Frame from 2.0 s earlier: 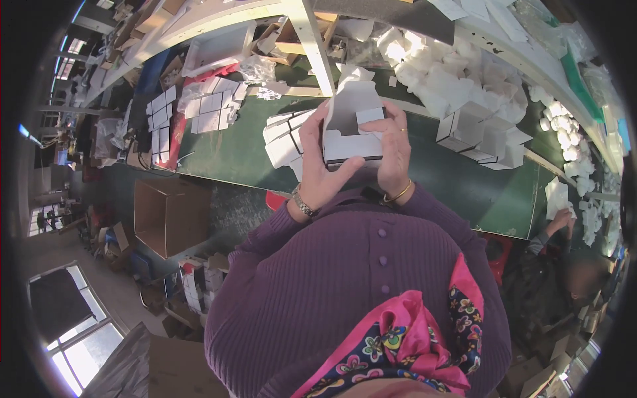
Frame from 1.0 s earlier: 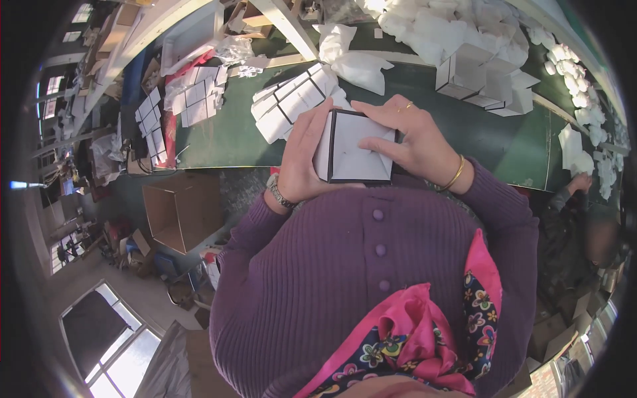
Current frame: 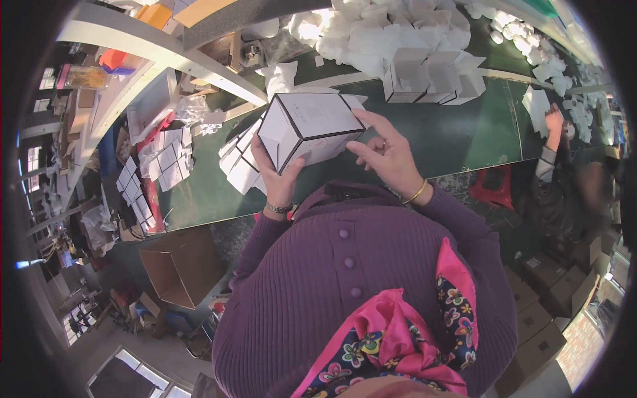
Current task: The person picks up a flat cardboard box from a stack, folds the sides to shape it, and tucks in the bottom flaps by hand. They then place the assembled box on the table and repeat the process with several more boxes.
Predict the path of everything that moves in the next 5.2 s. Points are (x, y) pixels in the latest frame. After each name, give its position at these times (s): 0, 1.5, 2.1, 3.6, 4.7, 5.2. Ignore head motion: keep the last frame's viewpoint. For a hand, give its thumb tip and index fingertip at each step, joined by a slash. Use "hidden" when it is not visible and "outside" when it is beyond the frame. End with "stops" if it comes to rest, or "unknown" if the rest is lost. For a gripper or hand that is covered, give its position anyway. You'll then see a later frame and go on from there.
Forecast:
white cardboard box with black edges: (311, 127) (381, 78) stops
white cardboard box with black edges: hidden (277, 151) (277, 152) (284, 181) (265, 165) (286, 203)
left hand: (296, 159)/(257, 132) (276, 151)/(260, 139) (277, 153)/(250, 137) (295, 197)/(258, 153) (279, 184)/(232, 150) (298, 229)/(278, 196)
right hand: (348, 150)/(348, 122) (354, 146)/(351, 139) (332, 158)/(330, 156) (275, 159)/(261, 134) (296, 151)/(270, 145) (301, 200)/(280, 170)

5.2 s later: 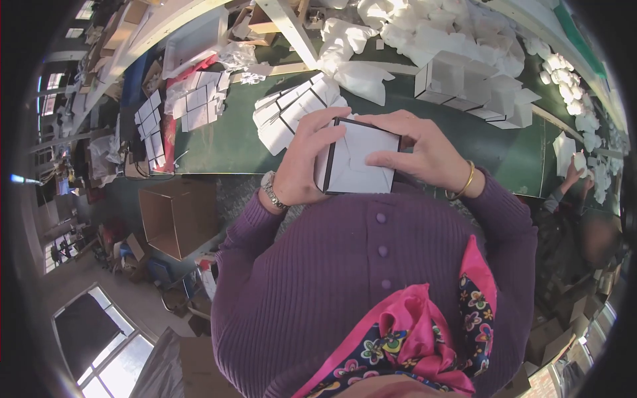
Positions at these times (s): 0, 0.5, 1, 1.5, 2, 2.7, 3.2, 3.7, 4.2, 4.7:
white cardboard box with black edges: (357, 156) (361, 151) (355, 134) (452, 115) (514, 139) (507, 132) stops
white cardboard box with black edges: hidden hidden hidden hidden (324, 118) (324, 118) (322, 120) (319, 131) (345, 152) (336, 105)
left hand: (355, 189)/(353, 145) (374, 190)/(344, 106) (371, 189)/(336, 97) (403, 138)/(392, 80) (324, 122)/(316, 114) (321, 114)/(303, 97) (315, 107)/(301, 96) (311, 88)/(307, 81) (355, 165)/(334, 112) (318, 118)/(291, 87)
right hand: (372, 158)/(357, 122) (365, 150)/(359, 113) (376, 138)/(367, 102) (462, 141)/(456, 145) (495, 148)/(498, 158) (421, 145)/(423, 136) (376, 124)/(373, 120) (364, 93)/(343, 74) (339, 114)/(338, 118) (363, 91)/(362, 63)

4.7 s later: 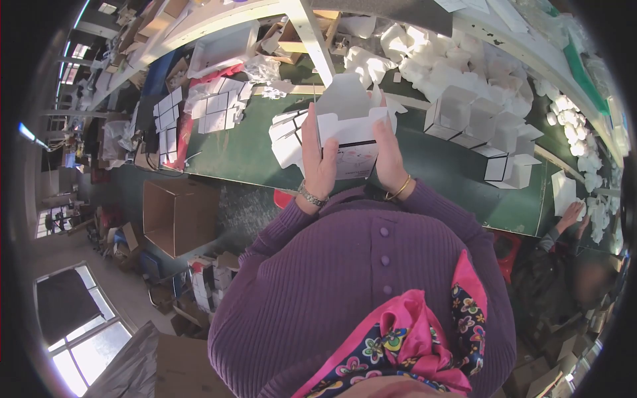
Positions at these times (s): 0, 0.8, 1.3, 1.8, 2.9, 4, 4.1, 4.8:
white cardboard box with black edges: (350, 129) (349, 132) (363, 148) (370, 180) (331, 123) (486, 160) stops
left hand: (334, 139)/(312, 107) (332, 139)/(319, 107) (370, 186)/(360, 139) (371, 211)/(362, 133) (352, 154)/(300, 93) (326, 141)/(312, 121) (327, 141)/(314, 121) (323, 126)/(317, 118)
right hand: (377, 119)/(378, 94) (376, 131)/(380, 108) (406, 126)/(387, 125) (382, 179)/(379, 147) (425, 134)/(424, 117) (472, 186)/(477, 173) (458, 186)/(463, 175) (376, 139)/(378, 129)

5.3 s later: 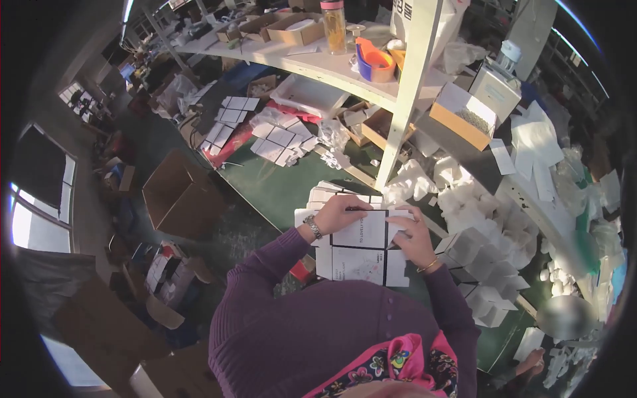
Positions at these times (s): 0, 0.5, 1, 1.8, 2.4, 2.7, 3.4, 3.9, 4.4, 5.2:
white cardboard box with black edges: (358, 247) (378, 251) (397, 219) (400, 238) (393, 267) (397, 266) (421, 241) (433, 246) (446, 271) (464, 277)
left hand: (365, 209)/(370, 204) (379, 268)/(379, 223) (378, 218)/(374, 186) (391, 270)/(402, 231) (384, 295)/(412, 240) (386, 299)/(410, 235) (408, 256)/(400, 197) (402, 270)/(408, 245) (377, 251)/(381, 233) (355, 213)/(353, 201)
right hand: (400, 232)/(392, 211) (390, 230)/(389, 215) (419, 226)/(408, 211) (436, 244)/(409, 241) (395, 271)/(406, 245) (397, 267)/(408, 241) (431, 269)/(438, 253) (440, 274)/(447, 268) (431, 288)/(431, 288) (429, 280)/(432, 273)

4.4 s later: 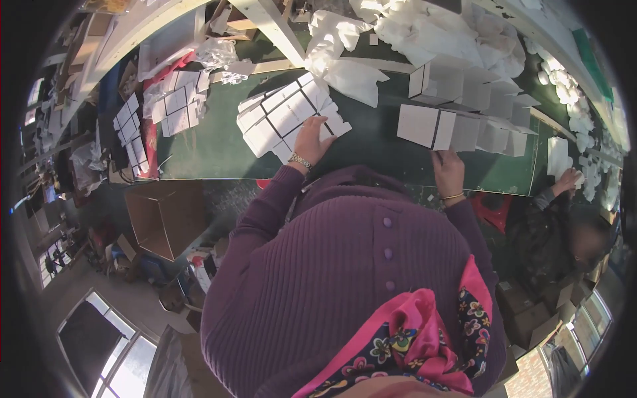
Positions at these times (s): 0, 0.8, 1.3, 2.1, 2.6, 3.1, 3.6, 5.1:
white cardboard box with black edges: (434, 127) (468, 128) stops
white cardboard box with black edges: hidden (304, 121) (309, 151) (344, 150) (327, 147) (358, 186) (371, 217) (433, 120)
left hand: (342, 141)/(334, 119) (294, 114)/(284, 105) (282, 109)/(287, 102) (330, 160)/(292, 110) (305, 146)/(291, 108) (359, 207)/(354, 180) (360, 232)/(357, 182) (296, 126)/(283, 117)
right hand: (427, 153)/(428, 152) (419, 142)/(419, 133) (351, 116)/(324, 83) (378, 127)/(366, 92) (355, 145)/(366, 100) (408, 114)/(396, 108) (366, 195)/(371, 160) (425, 139)/(423, 137)

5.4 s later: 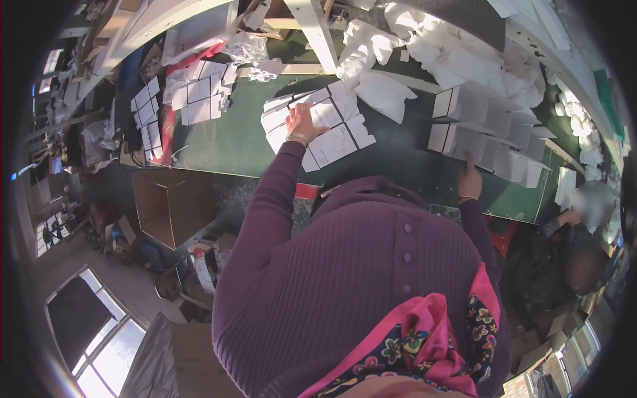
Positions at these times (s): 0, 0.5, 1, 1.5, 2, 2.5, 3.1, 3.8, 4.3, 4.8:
white cardboard box with black edges: (330, 129) (330, 128) (339, 140) (344, 178) (366, 156) (366, 151) (375, 157) (398, 195) (408, 201) (406, 198)
left hand: (326, 128)/(310, 107) (328, 128)/(309, 103) (314, 109)/(321, 103) (333, 138)/(337, 128) (364, 171)/(325, 121) (346, 149)/(325, 113) (354, 152)/(343, 120) (397, 226)/(401, 198) (406, 239)/(399, 163) (406, 239)/(392, 153)
right hand: (464, 169)/(463, 154) (432, 173)/(431, 165) (378, 127)/(382, 83) (382, 148)/(359, 140) (411, 160)/(407, 104) (394, 143)/(398, 108) (398, 145)/(408, 114) (448, 152)/(441, 159) (412, 199)/(412, 166) (411, 190)/(410, 154)

